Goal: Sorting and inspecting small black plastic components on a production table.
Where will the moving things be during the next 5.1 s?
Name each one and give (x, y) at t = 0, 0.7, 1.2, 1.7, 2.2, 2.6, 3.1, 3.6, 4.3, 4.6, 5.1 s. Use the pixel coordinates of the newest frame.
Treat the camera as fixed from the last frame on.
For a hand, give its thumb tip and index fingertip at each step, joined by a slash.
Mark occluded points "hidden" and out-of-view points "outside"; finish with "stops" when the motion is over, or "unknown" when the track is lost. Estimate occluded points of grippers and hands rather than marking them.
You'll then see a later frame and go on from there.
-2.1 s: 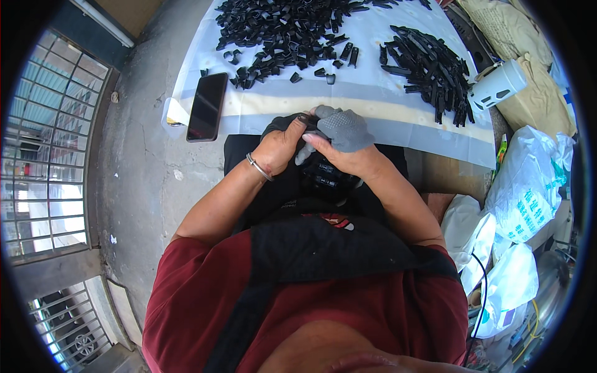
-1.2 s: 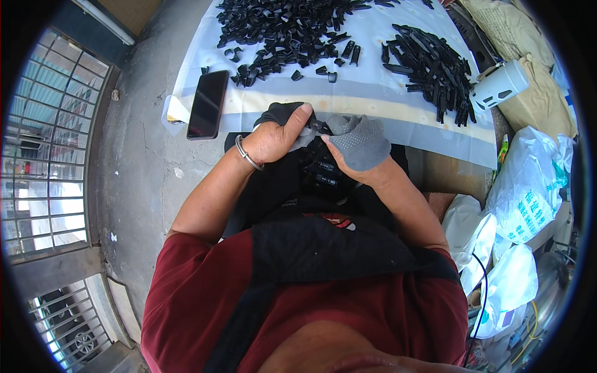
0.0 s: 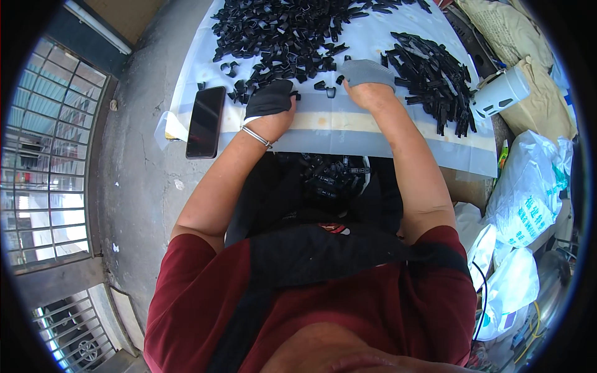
long black plastic strip: (340, 79) (325, 129) (322, 131) (322, 133) hidden hidden hidden hidden hidden hidden hidden
small curved black plastic clip: (296, 95) (318, 127) (312, 127) hidden hidden hidden hidden hidden hidden hidden hidden
long black plastic strip: (343, 75) (343, 75) (343, 75) (343, 75) (343, 75) (336, 105) (326, 146) (312, 129) (327, 141) hidden hidden
small curved black plastic clip: (330, 92) (330, 92) (330, 92) (330, 92) (330, 92) (330, 92) (330, 92) (330, 92) (330, 92) (329, 100) (327, 112)
left hand: (295, 96)/(291, 91) (315, 129)/(309, 128) (305, 116)/(308, 134) (319, 121)/(318, 134) (334, 101)/(325, 94) (305, 101)/(305, 92) (321, 140)/(326, 127) (302, 118)/(312, 128) (328, 127)/(321, 135) (329, 97)/(325, 93) (312, 111)/(313, 107)
right hand: (352, 78)/(351, 73) (320, 140)/(322, 122) (329, 144)/(337, 135) (322, 145)/(330, 134) (378, 77)/(368, 65) (342, 92)/(340, 85) (336, 141)/(327, 125) (317, 139)/(321, 124) (331, 142)/(339, 132) (418, 72)/(421, 63) (343, 61)/(343, 55)

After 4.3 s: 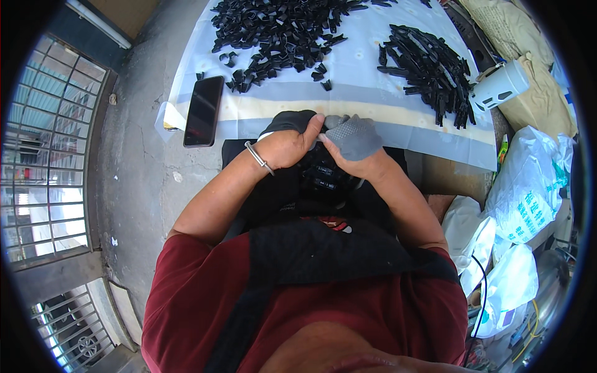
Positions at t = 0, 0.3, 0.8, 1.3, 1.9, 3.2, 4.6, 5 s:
small curved black plastic clip: (326, 85) (325, 91) (323, 101) (321, 112) (312, 118) hidden hidden hidden
long black plastic strip: hidden hidden (325, 43) (328, 114) (322, 119) hidden hidden hidden
bunch of black plastic strips: hidden hidden hidden hidden hidden outside (346, 57) (346, 67)
left hand: (324, 115)/(318, 124) (325, 86)/(321, 83) (309, 100)/(310, 96) (319, 114)/(311, 106) (306, 106)/(311, 120) (314, 88)/(308, 66) (303, 95)/(297, 84) (301, 98)/(291, 83)
right hand: (327, 130)/(335, 121) (415, 62)/(418, 53) (340, 52)/(340, 47) (319, 127)/(323, 112) (329, 131)/(334, 118) (418, 34)/(424, 28) (352, 22)/(354, 25) (387, 71)/(385, 68)

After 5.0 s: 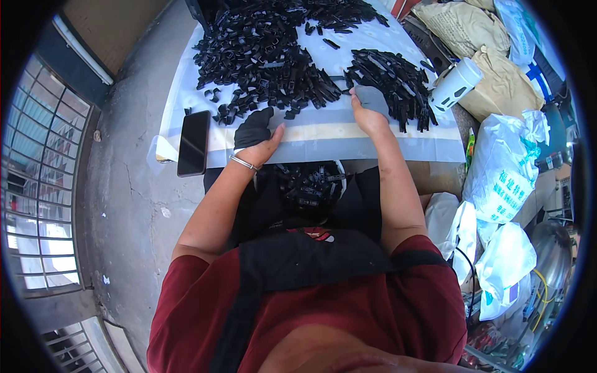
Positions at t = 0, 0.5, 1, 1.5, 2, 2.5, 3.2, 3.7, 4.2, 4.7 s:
long black plastic strip: hidden hidden (341, 108) (322, 115) (300, 125) (341, 107) (326, 117) (315, 125) (283, 176) (300, 148)
small curved black plastic clip: hidden hidden hidden (264, 125) hidden hidden hidden hidden hidden (294, 147)
left hand: (281, 126)/(272, 113) (283, 120)/(283, 113) (266, 121)/(264, 110) (262, 127)/(262, 120) (286, 135)/(287, 135) (281, 190)/(282, 180) (327, 200)/(331, 185) (300, 207)/(296, 205) (274, 189)/(273, 178) (290, 144)/(291, 156)
right hand: (354, 94)/(353, 91) (323, 93)/(319, 90) (345, 106)/(345, 103) (340, 120)/(344, 114) (314, 132)/(313, 118) (341, 119)/(342, 108) (337, 127)/(337, 112) (322, 135)/(319, 121) (294, 187)/(284, 172) (298, 159)/(300, 142)

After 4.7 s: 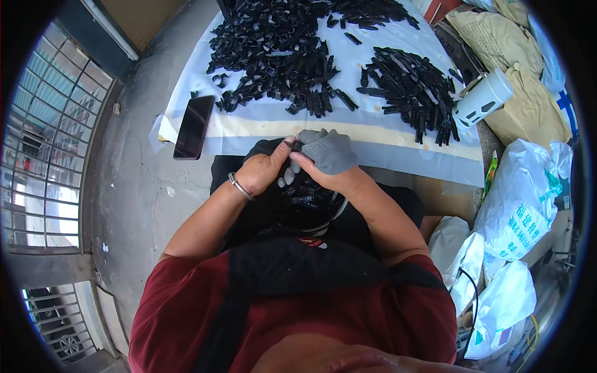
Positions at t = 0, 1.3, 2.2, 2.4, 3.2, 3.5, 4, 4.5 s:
long black plastic strip: (346, 100) (346, 100) (301, 131) (302, 144) (299, 138) (341, 92) hidden hidden
left hand: (286, 141)/(288, 153) (294, 113)/(285, 108) (292, 131)/(296, 117) (296, 144)/(299, 130) (292, 125)/(291, 138) (291, 118)/(284, 120) (292, 103)/(290, 94) (284, 115)/(283, 108)
right hand: (292, 158)/(297, 139) (382, 90)/(389, 80) (304, 136)/(302, 121) (297, 154)/(298, 135) (303, 147)/(309, 138) (344, 108)/(350, 98) (331, 111)/(331, 102) (331, 110)/(335, 101)

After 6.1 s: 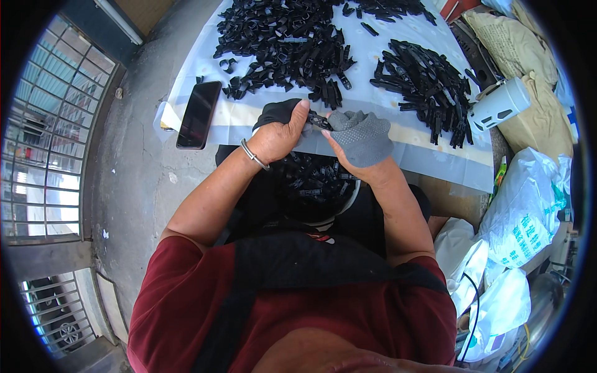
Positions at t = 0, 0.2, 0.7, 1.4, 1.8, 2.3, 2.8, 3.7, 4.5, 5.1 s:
long black plastic strip: hidden hidden hidden (333, 111) (316, 136) (321, 120) (314, 128) hidden hidden hidden
small curved black plastic clip: hidden hidden hidden (298, 112) (308, 134) (303, 122) (309, 126) hidden hidden hidden
long black plastic strip: hidden hidden hidden (328, 102) (328, 102) (328, 102) (328, 102) hidden (322, 108) (317, 132)
left hand: (304, 101)/(302, 120) (312, 107)/(307, 122) (318, 101)/(315, 90) (293, 109)/(299, 100) (310, 134)/(315, 108) (295, 112)/(306, 130) (307, 116)/(307, 130) (290, 95)/(282, 88) (284, 100)/(281, 86) (310, 127)/(317, 114)
right hand: (328, 134)/(332, 120) (320, 138)/(327, 126) (374, 95)/(377, 82) (346, 113)/(341, 103) (321, 138)/(318, 121) (318, 134)/(323, 120) (315, 143)/(323, 132) (328, 116)/(333, 108) (322, 118)/(326, 109) (313, 141)/(313, 120)

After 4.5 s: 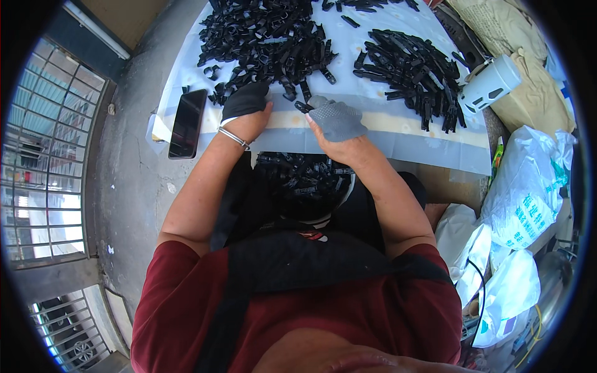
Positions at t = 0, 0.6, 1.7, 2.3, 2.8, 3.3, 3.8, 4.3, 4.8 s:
long black plastic strip: (304, 107) (301, 133) (298, 137) hidden hidden hidden hidden hidden hidden
long black plastic strip: (305, 90) (305, 90) (305, 90) (307, 97) (303, 101) (291, 117) (298, 119) (295, 126) (289, 134)
left hand: (270, 103)/(266, 89) (296, 128)/(303, 114) (296, 122)/(294, 136) (285, 97)/(287, 86) (270, 93)/(272, 84) (284, 112)/(290, 115) (280, 103)/(289, 125) (288, 115)/(291, 131) (285, 122)/(305, 127)
right hand: (308, 117)/(312, 107) (301, 141)/(298, 121) (302, 141)/(306, 129) (323, 96)/(312, 88) (322, 95)/(314, 87) (298, 127)/(301, 109) (306, 129)/(311, 116) (299, 136)/(305, 123) (301, 140)/(304, 126)

